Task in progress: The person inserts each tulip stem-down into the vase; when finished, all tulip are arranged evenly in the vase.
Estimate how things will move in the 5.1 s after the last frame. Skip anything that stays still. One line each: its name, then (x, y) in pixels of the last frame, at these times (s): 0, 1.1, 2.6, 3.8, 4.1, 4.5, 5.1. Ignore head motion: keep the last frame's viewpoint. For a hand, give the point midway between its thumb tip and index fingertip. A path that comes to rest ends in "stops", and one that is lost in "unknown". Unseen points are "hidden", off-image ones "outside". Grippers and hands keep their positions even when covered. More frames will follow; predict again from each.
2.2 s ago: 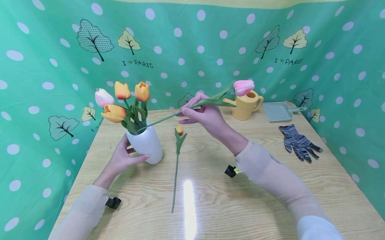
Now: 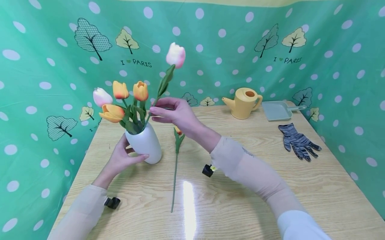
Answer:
pink tulip: (162, 89) (148, 100) (144, 110) stops
right hand: (148, 108) (144, 116) (164, 130) (175, 156) (174, 158) stops

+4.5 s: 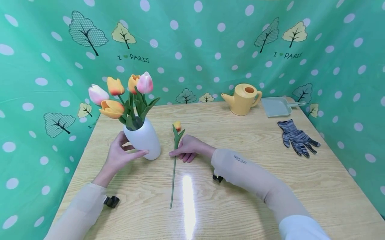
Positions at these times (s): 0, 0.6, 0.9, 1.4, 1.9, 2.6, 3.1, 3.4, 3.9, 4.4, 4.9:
orange tulip: (176, 147) (176, 148) (176, 147) (176, 146) (177, 142) (186, 127) (199, 119) (209, 119) (226, 118) stops
right hand: (172, 157) (173, 157) (173, 156) (172, 153) (175, 147) (184, 134) (198, 126) (205, 128) (220, 128) (219, 130) (212, 128)

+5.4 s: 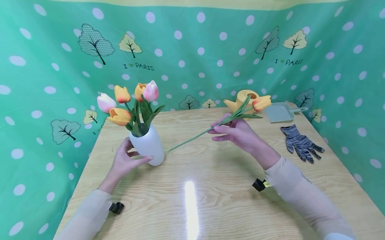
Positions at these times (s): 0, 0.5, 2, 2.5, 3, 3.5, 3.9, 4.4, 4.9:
orange tulip: (232, 118) (229, 107) (203, 97) (182, 101) (165, 99) (153, 110) (148, 114) (145, 117) (145, 118)
right hand: (213, 127) (209, 116) (183, 106) (165, 113) (153, 113) (146, 122) (144, 125) (142, 129) (142, 128)

